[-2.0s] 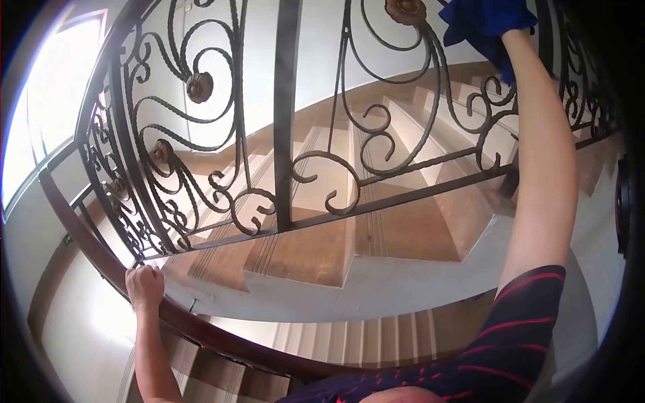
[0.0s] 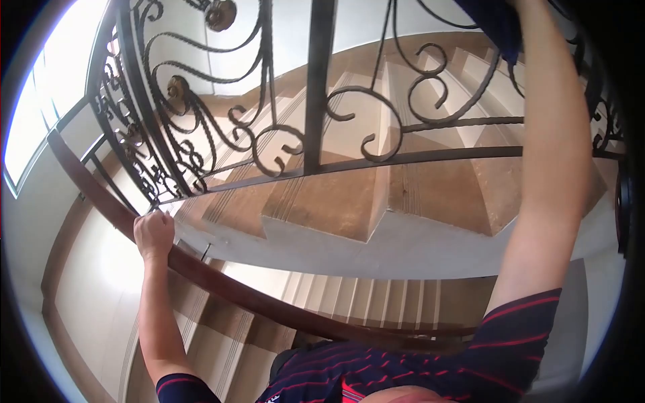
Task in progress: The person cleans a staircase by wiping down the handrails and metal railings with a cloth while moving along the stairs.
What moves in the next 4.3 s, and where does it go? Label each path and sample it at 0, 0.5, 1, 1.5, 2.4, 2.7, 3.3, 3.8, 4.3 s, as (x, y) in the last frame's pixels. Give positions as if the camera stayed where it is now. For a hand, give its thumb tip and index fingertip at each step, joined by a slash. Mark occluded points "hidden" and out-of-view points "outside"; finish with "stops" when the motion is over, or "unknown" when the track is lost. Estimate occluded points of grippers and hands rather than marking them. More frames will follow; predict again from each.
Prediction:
blue cloth: hidden hidden hidden hidden (496, 60) (497, 37) (490, 31) (480, 41) (523, 26)

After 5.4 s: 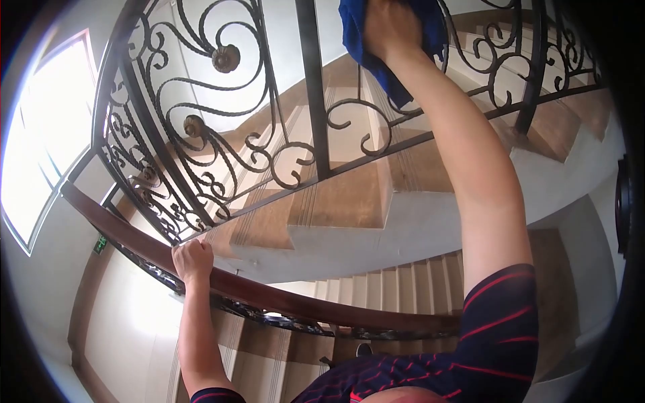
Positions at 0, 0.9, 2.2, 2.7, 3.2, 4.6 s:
blue cloth: (388, 40) (384, 57) (379, 65) (304, 85) (243, 72) (207, 133)
right hand: (374, 7)/(379, 3) (375, 27)/(382, 20) (365, 27)/(380, 20) (290, 87)/(287, 49) (233, 66)/(240, 66) (197, 124)/(194, 118)

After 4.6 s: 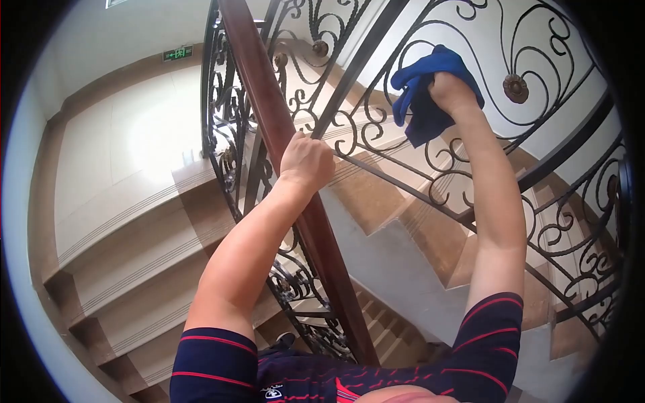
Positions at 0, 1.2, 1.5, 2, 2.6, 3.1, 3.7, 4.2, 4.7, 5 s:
blue cloth: (431, 93) (561, 191) (526, 179) (530, 179) (550, 310) (540, 288) (560, 309) (577, 235) (589, 260) (576, 247)
right hand: (435, 79)/(433, 70) (566, 164)/(574, 162) (553, 159)/(551, 167) (561, 168)/(550, 166) (570, 306)/(566, 303) (553, 282)/(556, 280) (577, 305)/(568, 304) (579, 206)/(588, 204) (606, 233)/(616, 246) (574, 227)/(582, 233)

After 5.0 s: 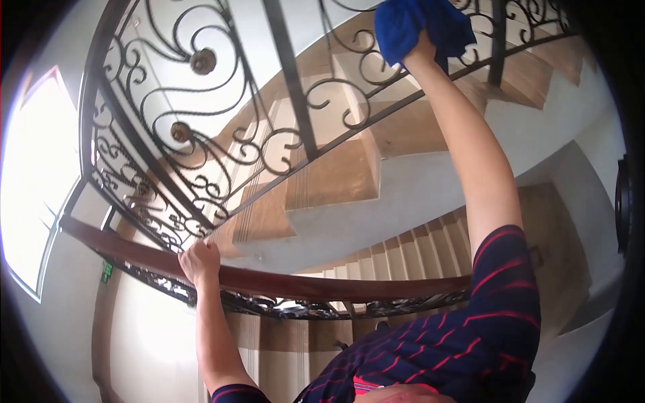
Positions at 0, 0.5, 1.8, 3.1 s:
blue cloth: (421, 28) (275, 40) (307, 9) hidden
right hand: (395, 22)/(411, 13) (253, 15)/outside (326, 9)/(333, 3) (447, 100)/(448, 91)

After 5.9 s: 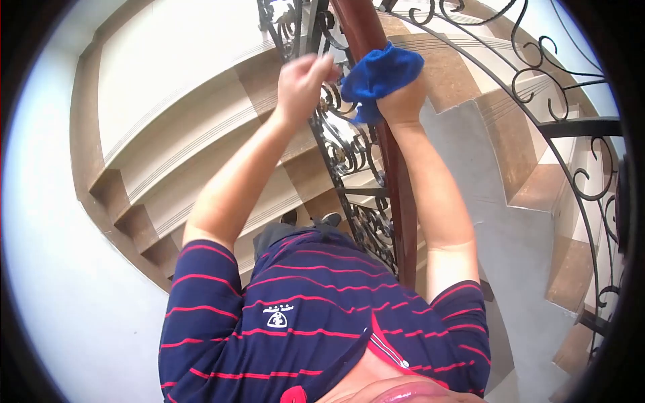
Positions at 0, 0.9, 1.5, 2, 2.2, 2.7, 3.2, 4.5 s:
blue cloth: (381, 76) (314, 154) (329, 112) (317, 112) (320, 108) (317, 112) (316, 109) (319, 104)
left hand: (332, 58)/(340, 71) (319, 137)/(317, 137) (333, 107)/(330, 108) (329, 104)/(327, 105) (326, 99)/(330, 102) (324, 104)/(329, 105) (317, 100)/(321, 106) (328, 103)/(325, 108)
right hand: (374, 62)/(390, 57) (354, 76)/(359, 46) (353, 46)/(381, 33) (352, 45)/(379, 31) (354, 45)/(378, 32) stops

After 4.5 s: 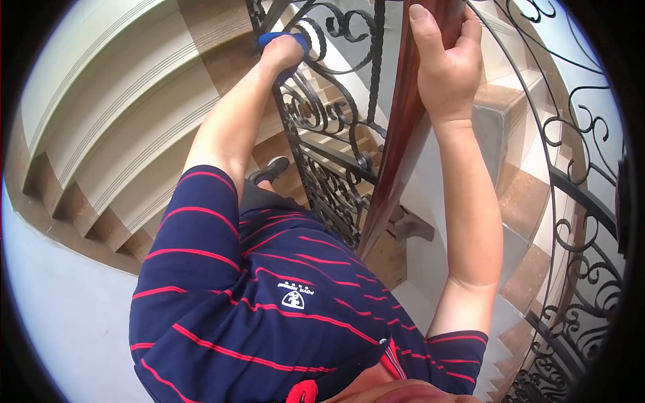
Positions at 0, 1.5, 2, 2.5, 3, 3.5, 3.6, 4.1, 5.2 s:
blue cloth: (285, 46) (368, 160) (427, 182) (406, 178) (405, 183) (403, 190) (402, 187) (396, 202) (372, 213)
left hand: (298, 48)/(293, 52) (378, 181)/(394, 171) (406, 212)/(429, 201) (393, 196)/(411, 177) (389, 200)/(410, 183) (387, 204)/(409, 187) (386, 200)/(410, 184) (379, 212)/(404, 203) (384, 220)/(389, 203)
right hand: (420, 7)/(440, 0) (441, 19)/(442, 5) (379, 219)/(403, 211) (368, 218)/(396, 209) (364, 217)/(394, 208) (362, 218)/(396, 214) (360, 223)/(391, 218) (359, 224)/(387, 215) (238, 299)/(234, 296)

